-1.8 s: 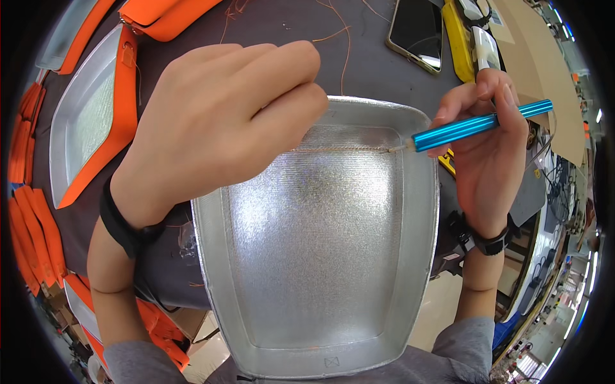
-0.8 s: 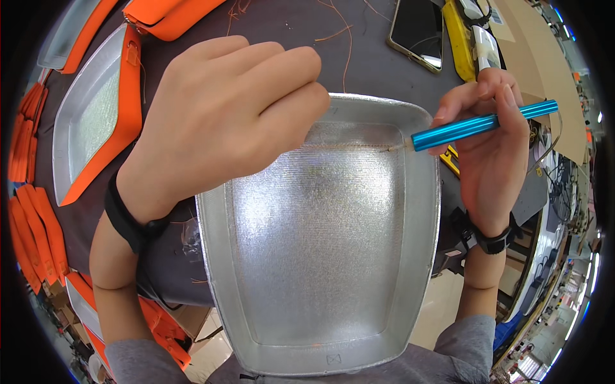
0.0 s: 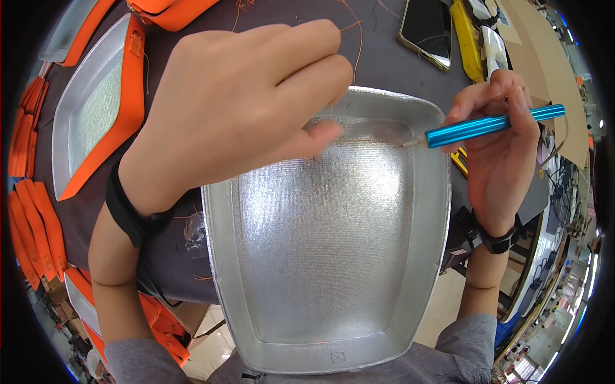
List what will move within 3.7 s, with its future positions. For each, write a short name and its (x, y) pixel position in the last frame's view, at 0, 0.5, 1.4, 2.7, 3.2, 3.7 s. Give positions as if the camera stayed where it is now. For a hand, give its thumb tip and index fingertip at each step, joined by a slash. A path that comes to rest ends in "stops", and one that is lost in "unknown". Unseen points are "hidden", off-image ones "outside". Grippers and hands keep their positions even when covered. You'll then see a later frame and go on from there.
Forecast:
blue thread-burning pen: (489, 126) (490, 127) (488, 125) (444, 122) (437, 121) (435, 120)
orange silver-lined bag shell: (327, 232) (327, 232) (324, 231) (314, 224) stops
left hand: (305, 106)/(313, 95) (323, 94)/(325, 90) (336, 121)/(330, 87) (318, 115)/(327, 89) stops
right hand: (523, 90)/(489, 89) (525, 91)/(489, 91) (524, 91)/(487, 92) (469, 134)/(461, 113) (454, 134)/(454, 111) (450, 133)/(450, 110)

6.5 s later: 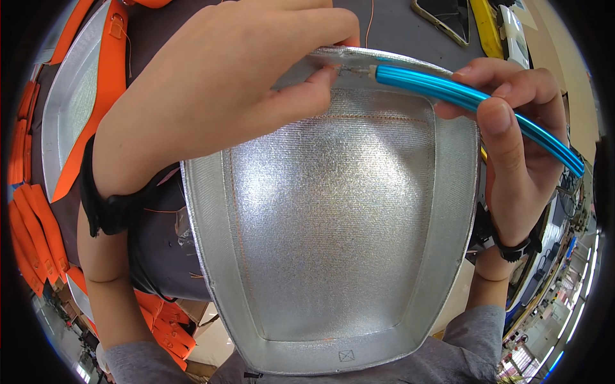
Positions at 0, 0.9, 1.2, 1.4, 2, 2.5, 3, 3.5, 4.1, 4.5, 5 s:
blue thread-burning pen: (478, 101) (502, 113) (500, 110) (500, 108) (497, 102) (498, 108) (498, 109) (483, 105) (482, 101) stops
right hand: (490, 118)/(490, 92) (552, 103)/(519, 89) (549, 103)/(516, 87) (549, 104)/(515, 85) (544, 104)/(513, 88) (545, 106)/(514, 91) (544, 104)/(513, 88) (512, 118)/(495, 91) (507, 114)/(492, 86) (505, 113)/(492, 84) (500, 111)/(489, 87)

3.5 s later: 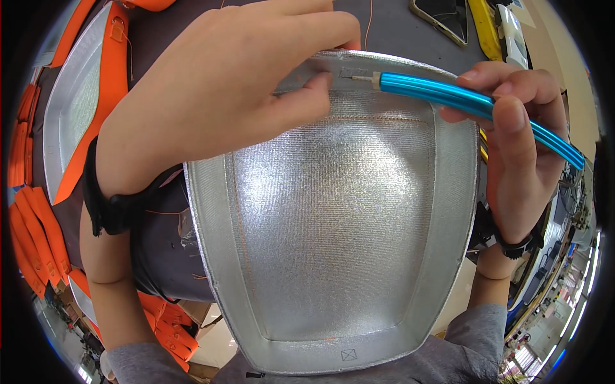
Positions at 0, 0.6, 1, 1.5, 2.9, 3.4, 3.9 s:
blue thread-burning pen: (480, 105) (480, 101) (478, 100) (476, 99) (484, 117) (484, 125) (486, 127)
right hand: (509, 117)/(493, 91) (504, 113)/(489, 85) (502, 112)/(490, 84) (498, 110)/(486, 86) (522, 117)/(496, 94) stops

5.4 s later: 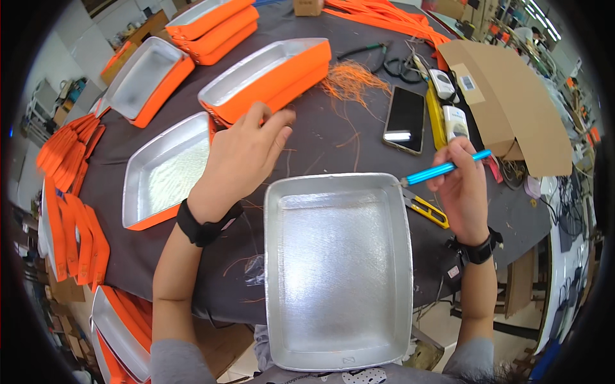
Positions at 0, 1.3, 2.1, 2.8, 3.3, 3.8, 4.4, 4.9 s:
blue thread-burning pen: (444, 169) (444, 157) (436, 158) hidden (498, 6) (471, 31) (504, 26) (501, 62)
orange silver-lined bag shell: (169, 173) (169, 173) (169, 173) (233, 145) (266, 147) (274, 183) (284, 200) (283, 212)
left hand: (293, 144)/(290, 130) (96, 219)/(95, 231) (214, 182)/(203, 181) (81, 114)/(111, 119) (105, 125)/(140, 160) (89, 146)/(131, 194) (75, 157)/(136, 206) (72, 183)/(139, 220)
right hand: (457, 146)/(451, 151) (458, 140)/(448, 135) (445, 139)/(437, 139) unknown

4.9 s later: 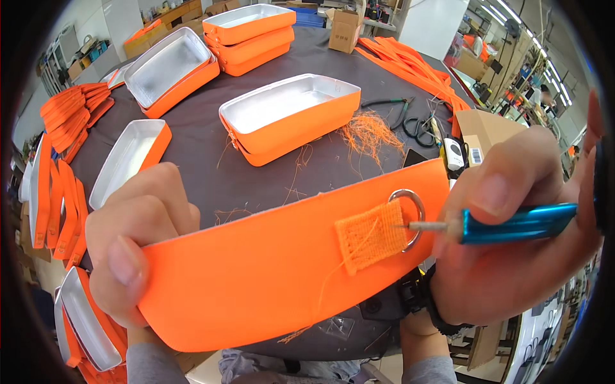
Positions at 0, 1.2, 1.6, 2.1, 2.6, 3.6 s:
blue thread-burning pen: (524, 223) (504, 215) (500, 212) (490, 205) stops
orange silver-lined bag shell: (293, 259) (306, 248) (307, 247) (305, 243) stops
left hand: (118, 253)/(170, 264) (169, 234)/(195, 264) (173, 236)/(194, 265) (170, 233)/(192, 260) (167, 236)/(192, 259) (174, 238)/(194, 260)
right hand: (592, 177)/(558, 81) (579, 186)/(550, 135) (572, 174)/(528, 177) (542, 185)/(566, 117) unknown

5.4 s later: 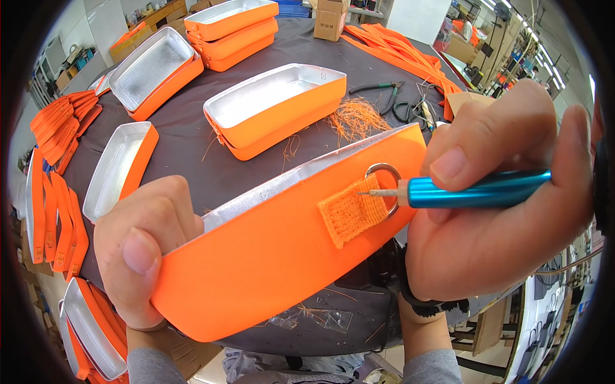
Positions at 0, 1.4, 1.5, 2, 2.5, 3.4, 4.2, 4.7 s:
blue thread-burning pen: (482, 191) (553, 177) (567, 199) (579, 169) (441, 253) (385, 291) (360, 304) (369, 310)
orange silver-lined bag shell: (288, 235) (288, 179) (301, 218) (296, 213) (312, 250) (303, 266) (303, 271) (299, 267)
left hand: (132, 246)/(170, 265) (122, 191)/(170, 224) (175, 252)/(191, 255) (325, 305)/(306, 284) (295, 335)/(276, 316) (308, 337)/(319, 328) (314, 325)/(315, 319) (310, 316)/(309, 312)
right hand: (569, 144)/(548, 81) (588, 138)/(566, 77) unknown

